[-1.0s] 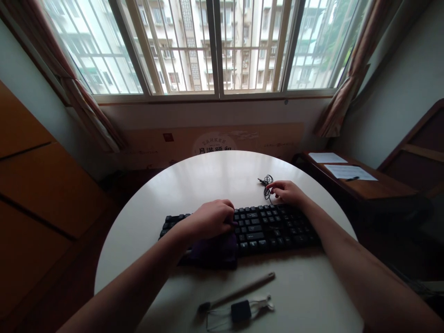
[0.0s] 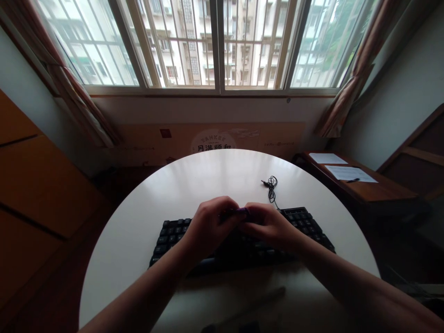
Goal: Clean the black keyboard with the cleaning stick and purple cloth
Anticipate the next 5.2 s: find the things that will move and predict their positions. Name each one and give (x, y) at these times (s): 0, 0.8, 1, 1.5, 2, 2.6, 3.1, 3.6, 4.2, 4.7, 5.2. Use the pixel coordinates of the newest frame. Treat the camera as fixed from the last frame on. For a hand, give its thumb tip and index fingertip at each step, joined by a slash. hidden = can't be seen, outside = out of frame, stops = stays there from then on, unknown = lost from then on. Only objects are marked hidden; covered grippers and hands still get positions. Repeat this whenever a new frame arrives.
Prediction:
purple cloth: (236, 231) (248, 225) (247, 225) (246, 225) (256, 224) (252, 226) (263, 223) (264, 224) (267, 222) (289, 222) (290, 223)
left hand: (242, 214)/(238, 215) (230, 217)/(229, 215) stops
right hand: (239, 227)/(239, 224) (252, 242)/(242, 243) (248, 240)/(241, 244) (246, 237)/(241, 243) (264, 235)/(256, 237) (256, 239)/(248, 245) (272, 234)/(265, 240) (270, 238)/(262, 244) (279, 230)/(270, 236) (294, 234)/(285, 230) (294, 239)/(283, 237)

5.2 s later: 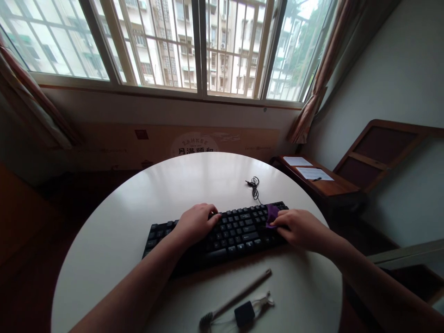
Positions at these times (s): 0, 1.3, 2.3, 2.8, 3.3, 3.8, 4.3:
purple cloth: (273, 216) (285, 212) (295, 208) (288, 211) (288, 210) (299, 210) (292, 210)
right hand: (277, 228)/(268, 229) (285, 223)/(278, 220) (305, 210)/(300, 208) (289, 221)/(284, 218) (289, 220)/(284, 217) (304, 210)/(299, 209) (293, 217)/(288, 216)

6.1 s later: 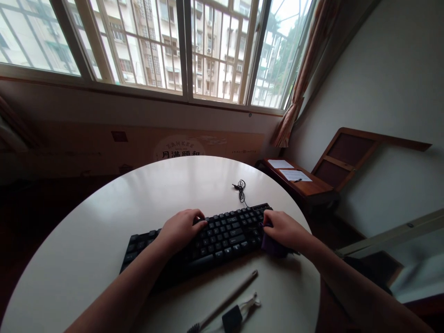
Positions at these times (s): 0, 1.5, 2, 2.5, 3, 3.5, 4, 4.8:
purple cloth: (273, 242) (298, 239) (253, 233) (190, 217) (88, 328) (108, 315) (83, 324) (75, 329)
left hand: (205, 222)/(204, 221) (207, 222)/(203, 223) (222, 225)/(223, 207) (198, 209)/(193, 213) (129, 281)/(117, 288) (139, 276)/(133, 242) (123, 286)/(135, 239) (104, 309)/(128, 242)
right hand: (268, 227)/(267, 228) (286, 222)/(285, 224) (247, 216)/(244, 215) (239, 201)/(234, 182) (242, 200)/(235, 197) (247, 194)/(241, 191) (253, 195)/(248, 194) (250, 200)/(245, 199)

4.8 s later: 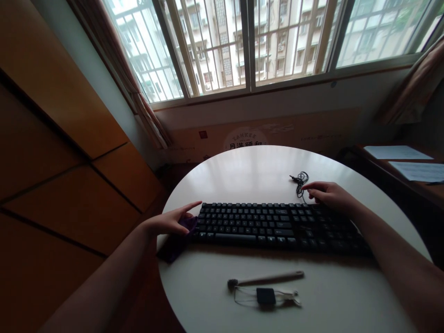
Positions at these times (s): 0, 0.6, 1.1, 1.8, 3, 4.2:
purple cloth: (179, 238) (178, 232) (193, 205) (201, 219) (206, 219) (210, 222)
left hand: (188, 234)/(201, 203) (190, 231)/(209, 202) (197, 204)/(206, 205) (205, 222)/(204, 224) (209, 225)/(213, 224) (211, 229)/(215, 229)

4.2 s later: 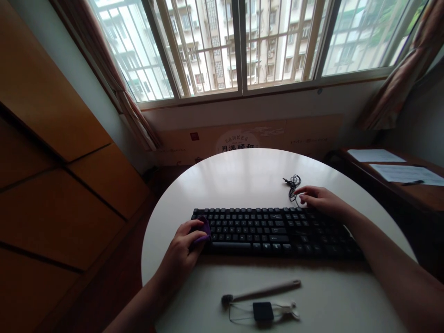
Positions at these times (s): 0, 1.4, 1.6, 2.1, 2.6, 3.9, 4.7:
purple cloth: (202, 231) (208, 234) (207, 231) (207, 231) (214, 232) (221, 233) (223, 231)
left hand: (204, 239)/(208, 239) (205, 245)/(217, 237) (206, 244)/(215, 240) (206, 245)/(216, 238) (215, 243)/(225, 234) (219, 243)/(229, 230) (224, 242)/(232, 235)

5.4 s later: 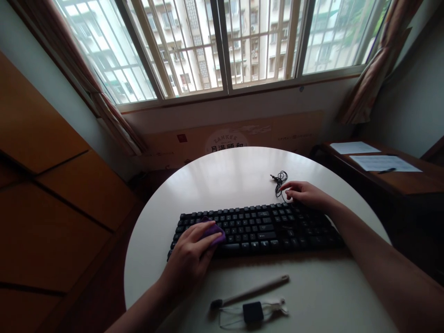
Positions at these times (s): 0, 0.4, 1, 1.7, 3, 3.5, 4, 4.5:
purple cloth: (213, 234) (220, 233) (221, 234) (226, 233) (236, 234) (242, 233) (244, 233) (249, 231)
left hand: (215, 243)/(225, 235) (218, 246)/(229, 240) (219, 245)/(230, 240) (226, 245)/(235, 237) (233, 239)/(244, 239) (242, 240)/(250, 238) (240, 241)/(252, 241) (247, 241)/(257, 236)

